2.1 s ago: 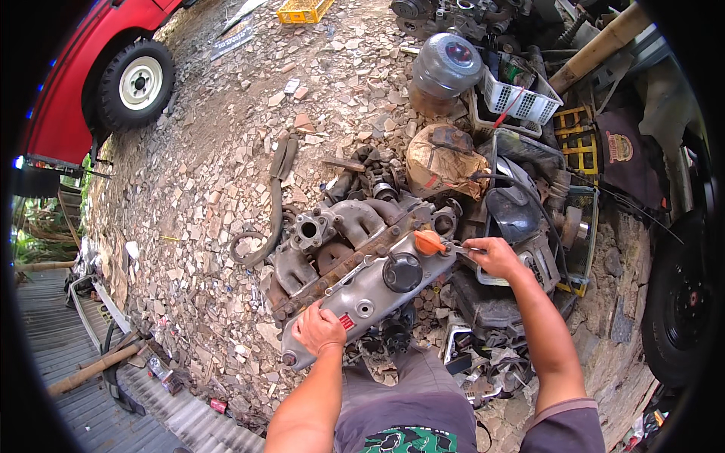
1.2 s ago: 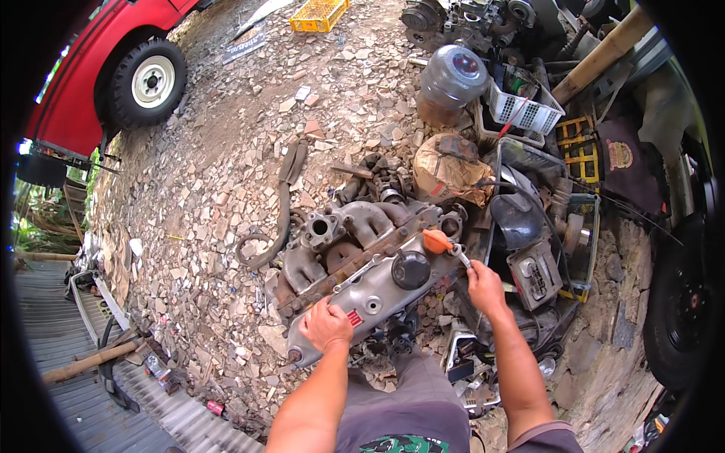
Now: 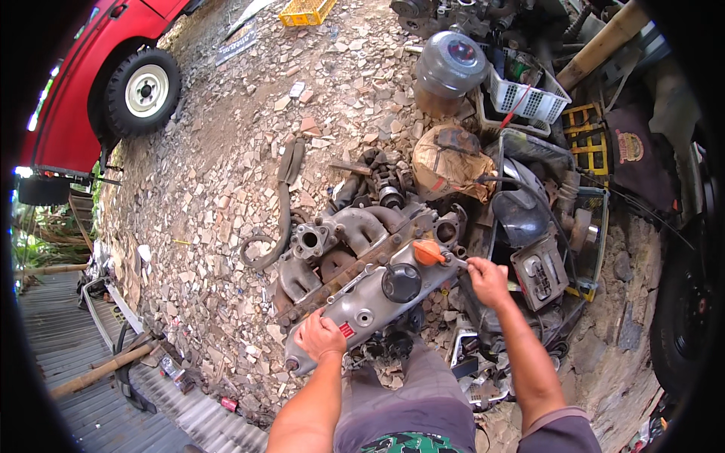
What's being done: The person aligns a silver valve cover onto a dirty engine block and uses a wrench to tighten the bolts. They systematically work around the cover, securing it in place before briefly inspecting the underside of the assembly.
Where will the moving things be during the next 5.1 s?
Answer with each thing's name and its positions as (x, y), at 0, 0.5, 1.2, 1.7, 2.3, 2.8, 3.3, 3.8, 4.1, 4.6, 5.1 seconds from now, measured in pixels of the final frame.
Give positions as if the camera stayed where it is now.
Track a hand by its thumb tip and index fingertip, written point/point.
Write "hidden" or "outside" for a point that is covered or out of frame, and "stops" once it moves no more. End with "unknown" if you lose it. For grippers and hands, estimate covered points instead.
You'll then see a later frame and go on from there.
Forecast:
silver open-end wrench: (462, 264) (462, 266) (443, 355) (325, 341) (322, 333) (329, 336) (308, 368) (333, 345) (328, 339) (326, 335) (314, 358)
left hand: (323, 319)/(322, 311) (325, 316)/(324, 309) (351, 393)/(359, 386) (281, 422)/(282, 419) (285, 434)/(286, 428) (292, 434)/(293, 428) (279, 426)/(280, 420) (276, 425)/(278, 419) (280, 428)/(281, 423) (280, 427)/(282, 421) (286, 422)/(287, 416)
right hand: (470, 267)/(468, 263) (466, 271)/(467, 265) (448, 366)/(450, 356) (338, 344)/(330, 337) (329, 333)/(322, 326) (341, 342)/(336, 332) (305, 377)/(303, 376) (343, 352)/(339, 339) (342, 347)/(337, 335) (338, 337)/(329, 329) (310, 367)/(310, 367)

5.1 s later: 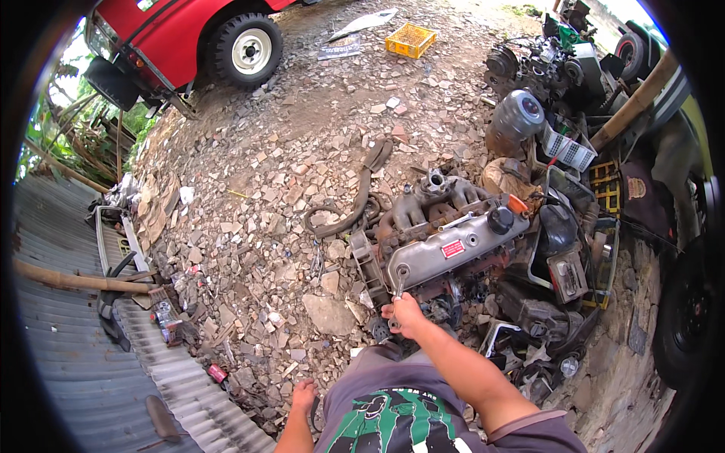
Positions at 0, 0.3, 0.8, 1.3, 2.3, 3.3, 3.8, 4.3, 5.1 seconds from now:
silver open-end wrench: (400, 290) (420, 306) (424, 264) (426, 258) (427, 273) (422, 278) (423, 277) (426, 274) (432, 278)
left hand: (312, 385)/(313, 380) (307, 382)/(309, 378) (309, 391)/(309, 385) (310, 405)/(311, 400) (311, 400)/(312, 395) (305, 386)/(306, 381) (309, 393)/(310, 389) (310, 395)/(311, 391) (344, 396)/(342, 394)
right hand: (393, 300)/(390, 302) (428, 311)/(424, 311) (438, 266)/(434, 261) (433, 257)/(427, 254) (428, 278)/(439, 284) (422, 282)/(432, 287) (423, 282)/(433, 289) (427, 280)/(437, 287) (433, 287)/(445, 291)

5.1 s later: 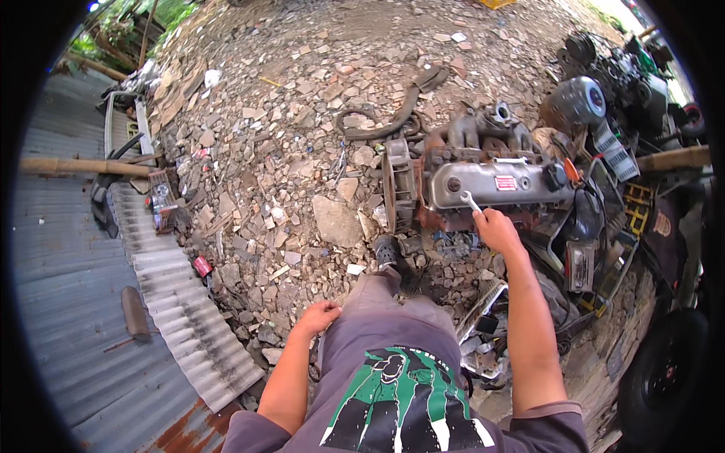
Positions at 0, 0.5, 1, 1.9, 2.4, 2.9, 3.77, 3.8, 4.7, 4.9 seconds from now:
silver open-end wrench: (475, 206) (441, 350) (426, 378) (443, 408) (485, 324) (488, 251) (485, 241) (485, 241) (483, 245) (485, 248)
left hand: (340, 312)/(337, 310) (368, 338)/(364, 331) (370, 375)/(367, 369) (383, 346)/(380, 341) (454, 171)/(446, 155) (457, 160)/(456, 150) stops
right hand: (475, 215)/(483, 226) (438, 363)/(442, 360) (422, 386)/(423, 382) (445, 420)/(440, 419) (485, 328)/(483, 324) (491, 257)/(488, 252) (485, 248)/(487, 243) (485, 248)/(487, 243) (484, 246)/(478, 252) (487, 250)/(480, 256)

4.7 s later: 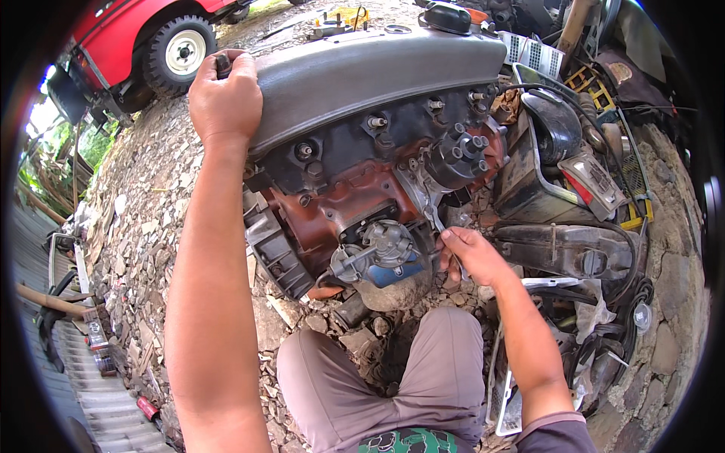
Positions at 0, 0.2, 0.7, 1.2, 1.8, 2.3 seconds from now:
silver open-end wrench: (442, 231) (446, 233) (443, 227) (439, 225) (429, 219) (430, 216)
left hand: (243, 57)/(242, 58) (245, 56)/(244, 58) (244, 55)/(243, 55) (244, 57)/(245, 58) (227, 58)/(224, 59) (218, 62)/(223, 63)
right hand: (444, 231)/(441, 250) (452, 234)/(448, 253) (449, 233)/(447, 258) (445, 236)/(443, 245) (436, 231)/(441, 226) (438, 222)/(443, 214)

